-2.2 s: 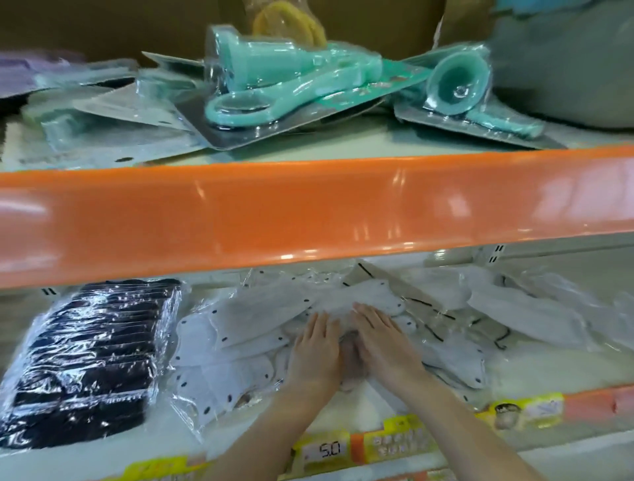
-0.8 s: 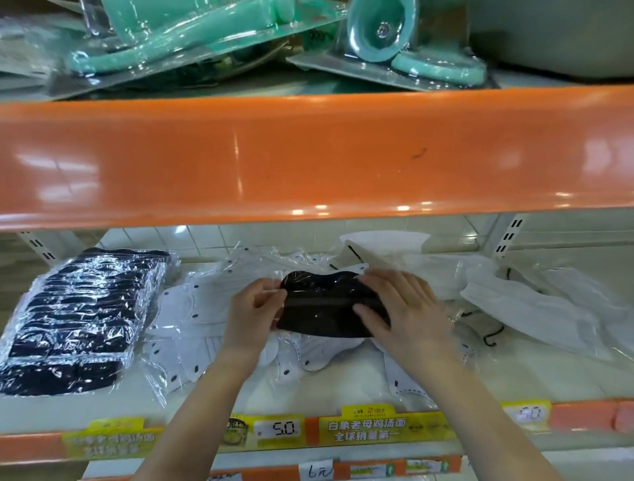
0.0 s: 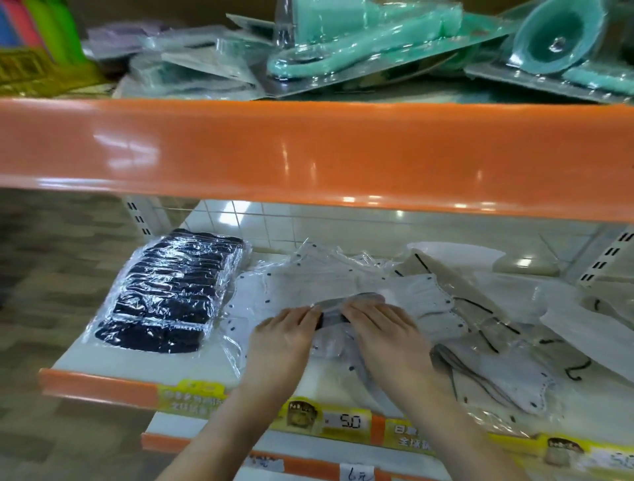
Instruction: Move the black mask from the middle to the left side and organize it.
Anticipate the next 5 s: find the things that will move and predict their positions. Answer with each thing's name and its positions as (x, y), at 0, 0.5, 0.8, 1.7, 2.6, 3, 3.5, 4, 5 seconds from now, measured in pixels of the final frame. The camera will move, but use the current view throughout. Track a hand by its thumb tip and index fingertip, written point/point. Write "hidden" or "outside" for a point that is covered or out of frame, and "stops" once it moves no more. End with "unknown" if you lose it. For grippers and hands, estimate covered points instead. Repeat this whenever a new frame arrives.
black mask in clear wrapper: (337, 309) (212, 309) (160, 317) (150, 322) stops
black mask in clear wrapper: (411, 296) (411, 296) (411, 296) (411, 296) (411, 296) (411, 296) (411, 296) (407, 312) (358, 297)
left hand: (309, 332)/(316, 320) (182, 320)/(208, 302) (125, 327)/(150, 309) (103, 346)/(151, 306) (193, 333)/(202, 326) (278, 342)/(283, 334) (358, 339)/(362, 315) (359, 372)/(363, 349) (306, 292)/(310, 287)
right hand: (363, 340)/(347, 312) (248, 357)/(233, 320) (188, 336)/(166, 297) (151, 374)/(166, 345) (215, 335)/(225, 321) (308, 354)/(317, 337) (384, 349)/(385, 328) (387, 368)/(385, 354) (387, 320)/(390, 299)

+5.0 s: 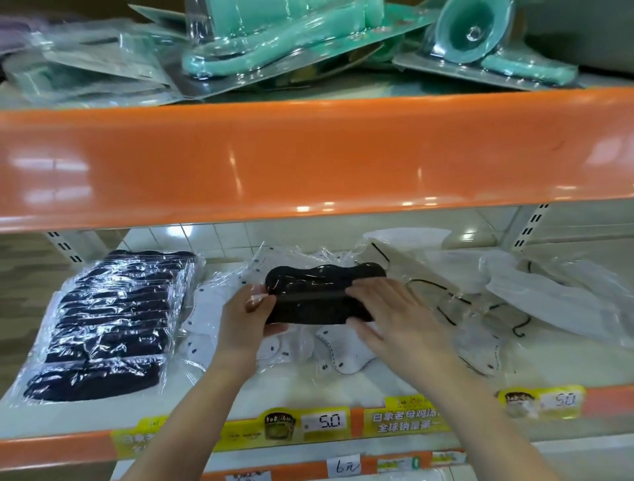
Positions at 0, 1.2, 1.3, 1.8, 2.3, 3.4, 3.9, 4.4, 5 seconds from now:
black mask in clear wrapper: (323, 295) (141, 334) (130, 342) (114, 367) (116, 362) (102, 365) stops
black mask in clear wrapper: (347, 347) (347, 347) (347, 347) (347, 347) (347, 347) (347, 347) (347, 347) (379, 318) (368, 324)
left hand: (270, 298)/(273, 293) (86, 358)/(112, 329) (66, 364)/(94, 335) (79, 398)/(109, 357) (99, 374)/(109, 343) (229, 361)/(233, 354) (326, 362)/(330, 355) (336, 365)/(340, 348) (348, 349)/(352, 331)
right hand: (354, 314)/(354, 292) (174, 355)/(155, 333) (161, 363)/(138, 342) (140, 404)/(125, 384) (99, 396)/(117, 379) (266, 359)/(268, 345) (341, 376)/(364, 346) (349, 372)/(365, 347) (363, 327)/(368, 330)

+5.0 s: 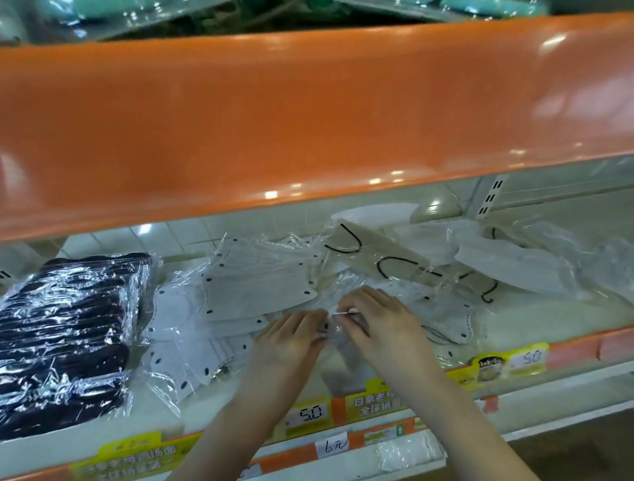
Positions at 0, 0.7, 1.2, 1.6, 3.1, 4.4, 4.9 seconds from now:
black mask in clear wrapper: (342, 312) (283, 310) (218, 329) (105, 343) (53, 390) stops
bunch of wrapped black masks: (441, 319) (441, 319) (441, 319) (441, 319) (441, 319) (441, 319) (417, 305)
left hand: (325, 338)/(327, 319) (216, 321)/(224, 314) (152, 336)/(129, 312) (39, 381)/(68, 347) (39, 424)/(75, 399) (328, 355)/(342, 346) (351, 354)/(357, 334)
right hand: (337, 314)/(343, 316) (322, 303)/(321, 285) (262, 326)/(246, 316) (135, 347)/(116, 342) (73, 405)/(72, 395) (373, 333)/(373, 314) (382, 337)/(398, 310)

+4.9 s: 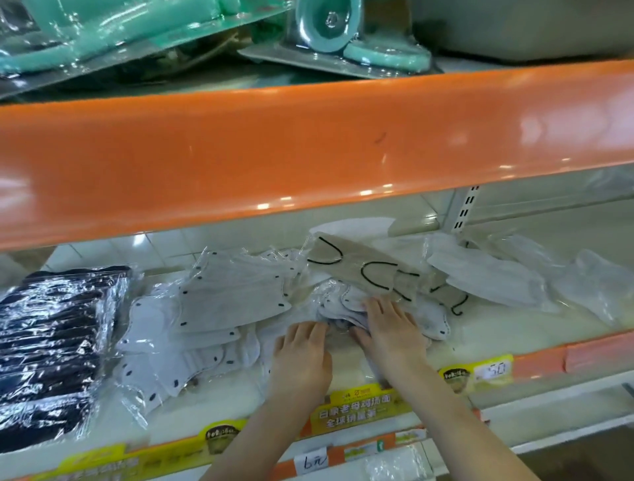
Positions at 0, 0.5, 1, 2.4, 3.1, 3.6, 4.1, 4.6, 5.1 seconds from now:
black mask in clear wrapper: (386, 309) (343, 275) (321, 251) (263, 294) (193, 327) (73, 339) (2, 413) (15, 408) (15, 399)
black mask in clear wrapper: hidden (336, 298) (325, 315) (306, 377) (347, 343) stops
black mask in clear wrapper: hidden (354, 297) (364, 283) (331, 311) stops
bunch of wrapped black masks: (391, 317) (356, 302) (367, 293) (336, 315) stops
left hand: (320, 367)/(328, 347) (316, 319)/(309, 299) (297, 277)/(307, 285) (268, 299)/(279, 315) (154, 317)/(171, 309) (2, 377)/(41, 344) outside outside/(9, 418) outside
right hand: (354, 350)/(370, 323) (362, 289)/(369, 299) (354, 258)/(346, 262) (295, 324)/(288, 295) (228, 333)/(206, 301) (113, 371)/(93, 342) (40, 446)/(17, 421) (16, 450)/(32, 423) (23, 435)/(23, 402)

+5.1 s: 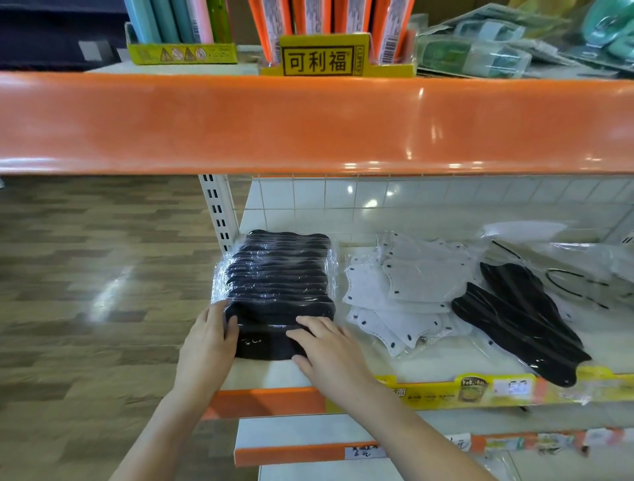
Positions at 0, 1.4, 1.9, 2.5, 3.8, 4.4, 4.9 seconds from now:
black mask in clear wrapper: (518, 334) (478, 324) (481, 317) (470, 306) (310, 313) (279, 340) (278, 332)
left hand: (231, 319)/(227, 301) (462, 350)/(470, 339) (469, 350)/(478, 344) (487, 310)/(491, 301) (324, 343)/(324, 292) (239, 379)/(269, 345) (287, 345)/(279, 350)
right hand: (296, 355)/(288, 330) (493, 371)/(506, 332) (510, 346)/(510, 343) (499, 315)/(479, 302) (355, 298)/(343, 285) (316, 357)/(305, 352) (311, 357)/(304, 345)

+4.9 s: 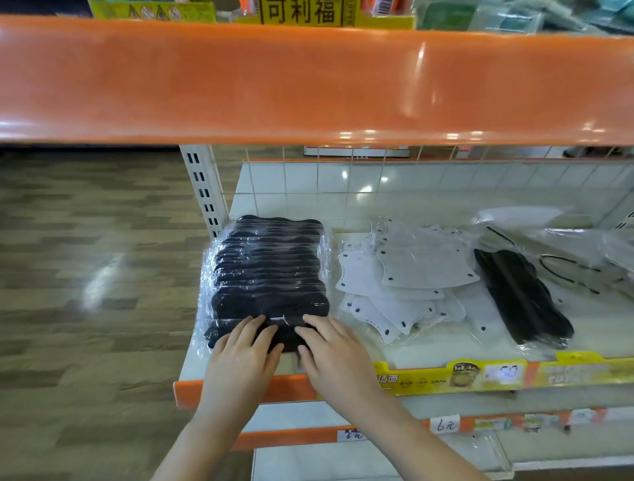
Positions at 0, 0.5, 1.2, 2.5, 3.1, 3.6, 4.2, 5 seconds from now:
black mask in clear wrapper: (522, 296) (522, 296) (515, 290) (484, 290) (376, 275) (283, 312) (278, 326) (277, 317)
left hand: (278, 333)/(270, 338) (322, 333)/(322, 318) (468, 335)/(475, 316) (448, 291)/(449, 284) (339, 277)/(339, 270) (234, 324)/(248, 311) (256, 354)/(244, 334) (263, 352)/(242, 337)
right hand: (303, 345)/(296, 333) (379, 325)/(365, 318) (501, 330)/(519, 307) (545, 289)/(524, 283) (429, 285)/(411, 275) (335, 327)/(317, 316) (319, 335)/(311, 328) (312, 335)/(307, 335)

